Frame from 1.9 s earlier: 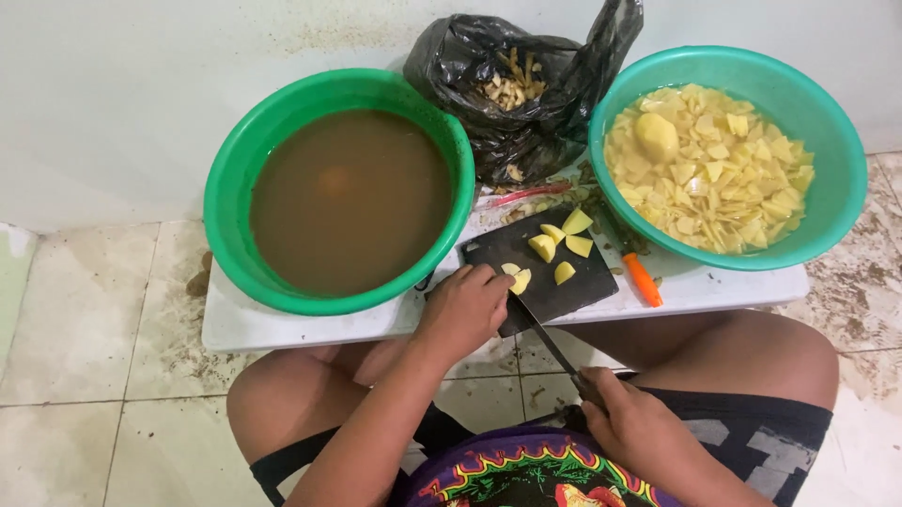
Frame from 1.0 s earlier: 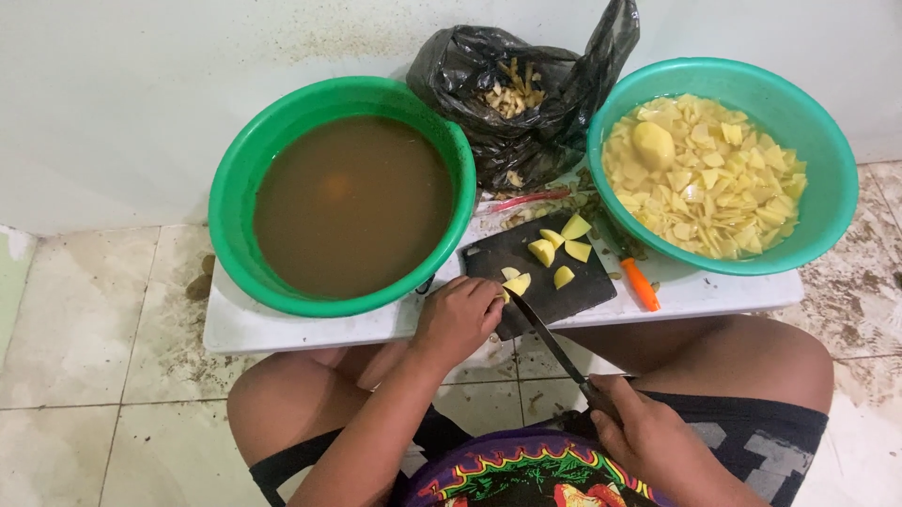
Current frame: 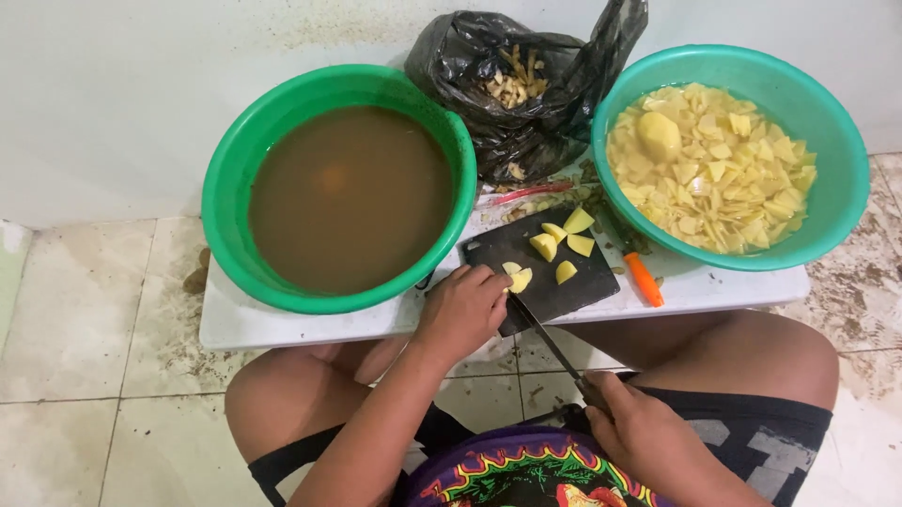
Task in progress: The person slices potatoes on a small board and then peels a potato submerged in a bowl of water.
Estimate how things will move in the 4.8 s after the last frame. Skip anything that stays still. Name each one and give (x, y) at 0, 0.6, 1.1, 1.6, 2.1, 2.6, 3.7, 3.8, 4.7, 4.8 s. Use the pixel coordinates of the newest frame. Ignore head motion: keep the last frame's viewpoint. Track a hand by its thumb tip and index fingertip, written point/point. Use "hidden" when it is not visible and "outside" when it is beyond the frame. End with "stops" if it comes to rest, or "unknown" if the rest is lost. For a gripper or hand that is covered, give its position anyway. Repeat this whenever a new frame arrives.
dark-bladed kitchen knife: (558, 353) (565, 355) (566, 354) (566, 355) (555, 352) (575, 366) (558, 355) (555, 352) (568, 356) (566, 355)
right hand: (595, 420)/(593, 383) (603, 416)/(601, 381) (604, 419)/(603, 378) (603, 421)/(602, 379) (585, 409)/(583, 372) (616, 433)/(614, 400) (590, 414)/(586, 377) (589, 411)/(586, 376) (608, 422)/(606, 384) (605, 420)/(602, 380)

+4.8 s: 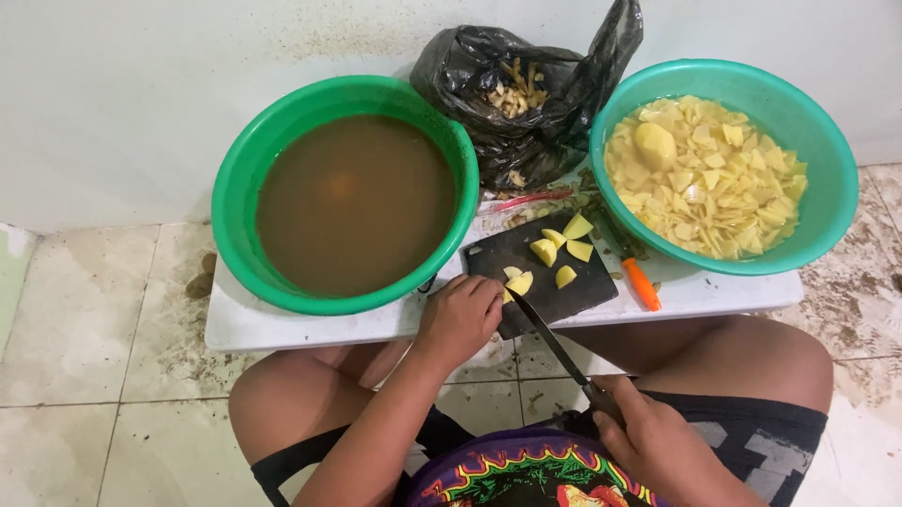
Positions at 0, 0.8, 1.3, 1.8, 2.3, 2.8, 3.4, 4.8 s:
right hand: (605, 425)/(601, 385) (586, 418)/(583, 382) (611, 435)/(608, 401) (605, 423)/(602, 389) (604, 424)/(600, 389) (588, 419)/(587, 383) (617, 433)/(614, 399) (609, 429)/(604, 396)

